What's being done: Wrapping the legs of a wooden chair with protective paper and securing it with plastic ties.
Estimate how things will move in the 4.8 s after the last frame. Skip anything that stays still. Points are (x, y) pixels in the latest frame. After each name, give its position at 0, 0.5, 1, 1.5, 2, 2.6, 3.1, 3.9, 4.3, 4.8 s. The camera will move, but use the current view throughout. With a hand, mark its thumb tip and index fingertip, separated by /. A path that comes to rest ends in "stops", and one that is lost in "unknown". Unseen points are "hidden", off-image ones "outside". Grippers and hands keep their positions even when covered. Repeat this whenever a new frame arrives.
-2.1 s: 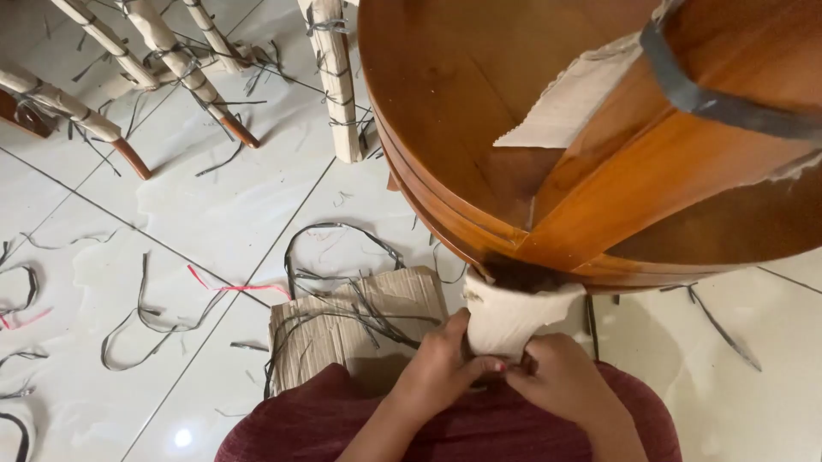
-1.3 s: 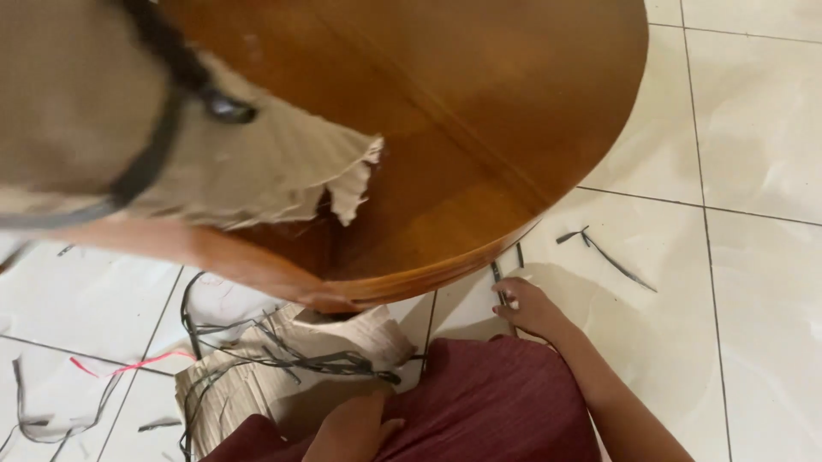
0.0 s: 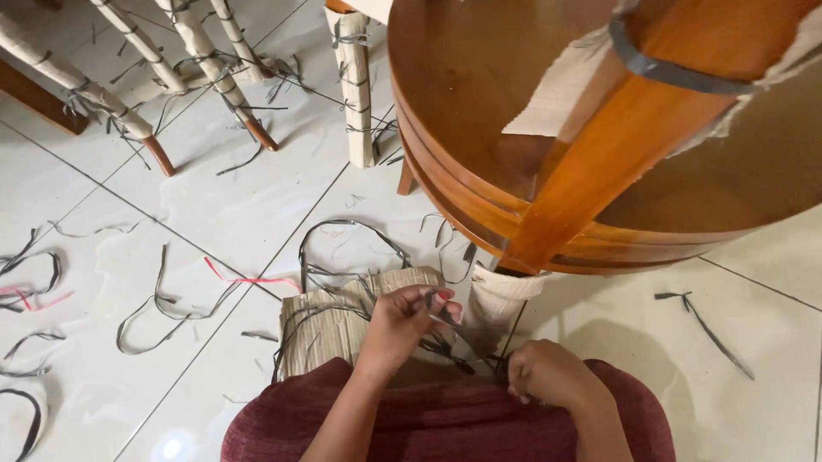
cardboard leg wrap: (498, 305) (498, 305) (498, 305) (498, 305) (516, 295) (508, 271) stops
long black plastic tie: (460, 334) (457, 350) (535, 280) (485, 258) (506, 309) (531, 290) (520, 310) stops
left hand: (443, 298)/(453, 299) (493, 340)/(501, 325) (436, 277)/(453, 281) (442, 246)/(464, 241) (491, 311)/(499, 304) (514, 300)/(508, 292) (519, 306)/(527, 301) (510, 326)/(519, 327) (515, 316)/(517, 321) (518, 320)/(518, 319)
right hand: (529, 390)/(519, 399) (493, 349)/(483, 334) (608, 295)/(606, 305) (556, 295)/(534, 269) (524, 317)/(548, 316) (541, 314)/(539, 306) (521, 342)/(517, 320) (528, 326)/(517, 305) (520, 316)/(520, 305) (552, 299)/(536, 317)

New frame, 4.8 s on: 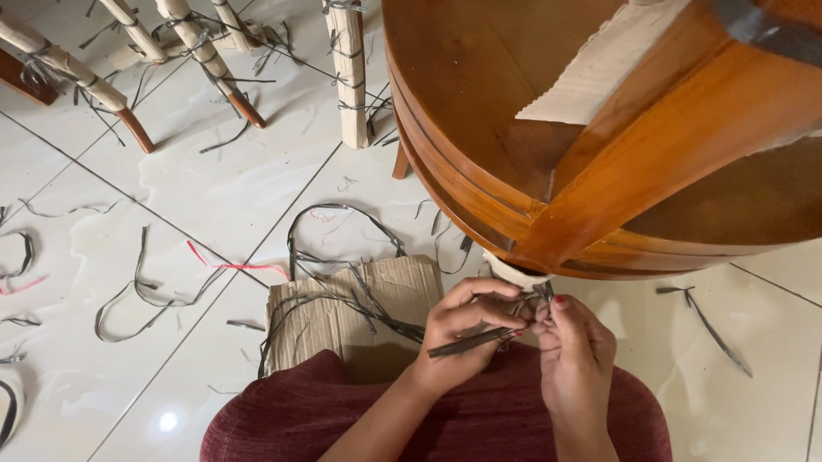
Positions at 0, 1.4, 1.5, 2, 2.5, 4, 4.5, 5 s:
long black plastic tie: (524, 314) (523, 288) (529, 290) (531, 306) (522, 298) stops
left hand: (520, 323)/(520, 324) (502, 304)/(495, 296) (513, 306)/(506, 298) (513, 307)/(521, 301) (510, 302)/(512, 293) (511, 310)/(481, 285) stops
right hand: (557, 301)/(538, 319) (592, 303)/(575, 307) (593, 328)/(580, 329) (516, 346)/(523, 329) (535, 306)/(536, 298) (530, 318)/(529, 303) (531, 313)/(528, 303) (535, 309)/(537, 299)

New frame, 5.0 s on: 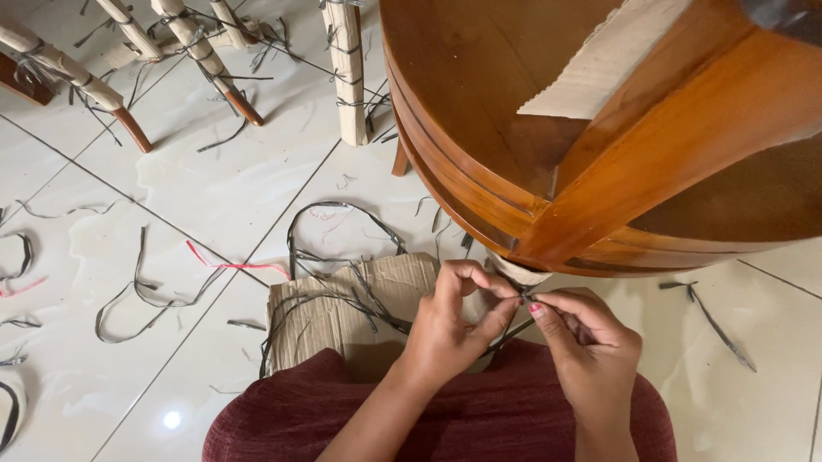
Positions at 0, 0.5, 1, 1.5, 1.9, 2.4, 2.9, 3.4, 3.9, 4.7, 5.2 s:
long black plastic tie: (527, 295) (550, 285) (529, 287) stops
short black plastic tie: hidden hidden hidden (446, 345) (486, 333) (496, 311) (491, 279) (467, 277) (501, 305) (502, 346) (500, 335)
left hand: (513, 306)/(483, 286) (492, 320)/(477, 325) (474, 368)/(502, 347) (457, 368)/(451, 362) (460, 348)/(484, 341) (411, 326)/(411, 298) (469, 271)/(478, 249) (430, 301)/(437, 300) (479, 337)/(481, 342) (491, 362)/(499, 370) (501, 356)/(504, 370)
right hand: (536, 308)/(538, 297) (602, 296)/(618, 279) (552, 310)/(550, 303) (537, 318)/(522, 313) (498, 343)/(483, 320) (572, 311)/(586, 338) (532, 292)/(529, 301) (526, 286)/(523, 293) (525, 310)/(517, 308) (525, 358)/(514, 365) (503, 352)/(499, 361)

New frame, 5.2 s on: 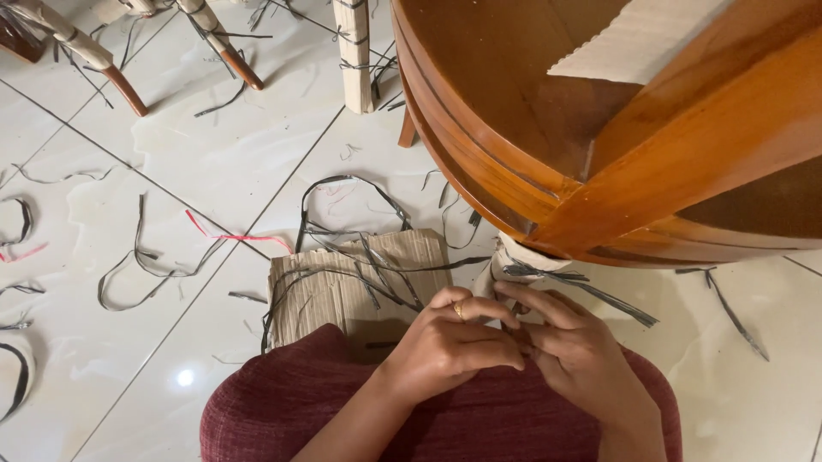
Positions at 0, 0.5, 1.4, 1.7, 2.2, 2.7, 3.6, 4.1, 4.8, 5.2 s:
short black plastic tie: (516, 321) (516, 325) (516, 312) (518, 301) (499, 288) (507, 303) (507, 284) (534, 298) (521, 304) (522, 289)
left hand: (517, 344)/(520, 359) (504, 310)/(510, 308) (512, 309)/(520, 304) (513, 306)/(515, 296) (497, 310)/(495, 271) (513, 319)/(511, 312) (478, 302)/(471, 303) (520, 322)/(532, 299) (516, 303)/(523, 303) (507, 293)/(518, 287)
right hand: (519, 339)/(513, 348) (517, 335)/(511, 340) (510, 325)/(513, 320) (539, 305)/(527, 303) (544, 307)/(508, 292) (521, 311)/(505, 309) (538, 281)/(540, 279) (554, 307)/(547, 313) (527, 299)/(531, 290) (535, 294)/(528, 289)

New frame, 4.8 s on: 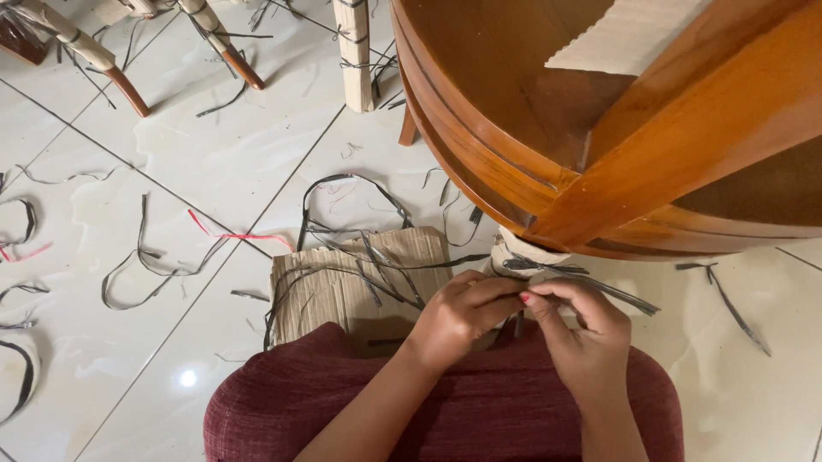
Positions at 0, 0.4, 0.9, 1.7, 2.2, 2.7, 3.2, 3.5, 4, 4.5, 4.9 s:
short black plastic tie: (521, 302) (522, 287) (522, 296) (511, 288) (511, 286) (513, 295) (511, 298) (504, 296) (507, 295) (508, 299) (510, 288)
left hand: (516, 301)/(524, 301) (507, 291)/(518, 285) (508, 299)/(518, 292) (503, 291)/(505, 278) (505, 289)/(502, 276) (525, 326)/(505, 274) (496, 309)/(499, 278) (494, 286)/(478, 257) (500, 293)/(474, 244) (502, 291)/(466, 234) (508, 293)/(471, 234)
right hand: (527, 297)/(531, 288) (535, 292)/(528, 287) (530, 296)/(524, 286) (513, 300)/(513, 292) (512, 299)/(513, 291) (528, 306)/(519, 291) (521, 304)/(509, 290) stops

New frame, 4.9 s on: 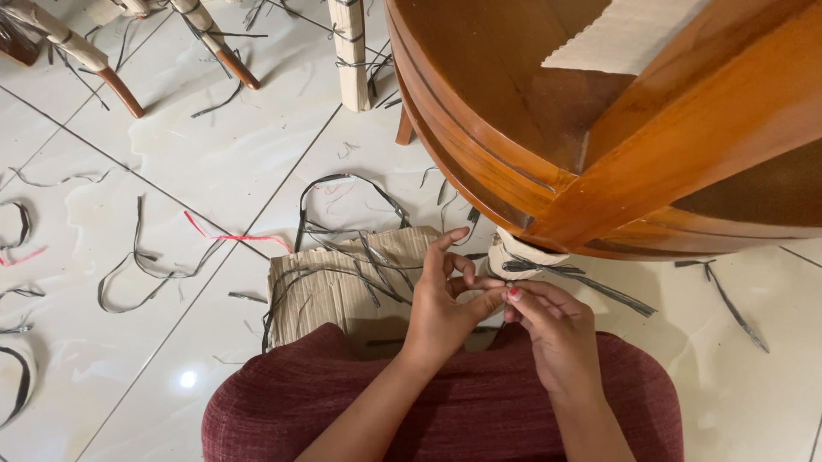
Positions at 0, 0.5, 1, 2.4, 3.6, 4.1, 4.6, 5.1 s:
thin black plastic tie: hidden hidden hidden (439, 329) (515, 289) (463, 273) (492, 318) (485, 318)
left hand: (505, 293)/(467, 234) (502, 295)/(464, 233) (483, 282)/(453, 223) (451, 434)/(452, 413) (441, 271)/(448, 225) (448, 279)/(454, 271) (479, 320)/(482, 319) (485, 301)/(491, 303)
right hand: (510, 295)/(509, 286) (508, 300)/(507, 288) (535, 292)/(531, 283) (434, 358)/(436, 351) (520, 272)/(531, 277) (514, 279)/(507, 275) (510, 319)/(506, 319) (487, 318)/(482, 314)

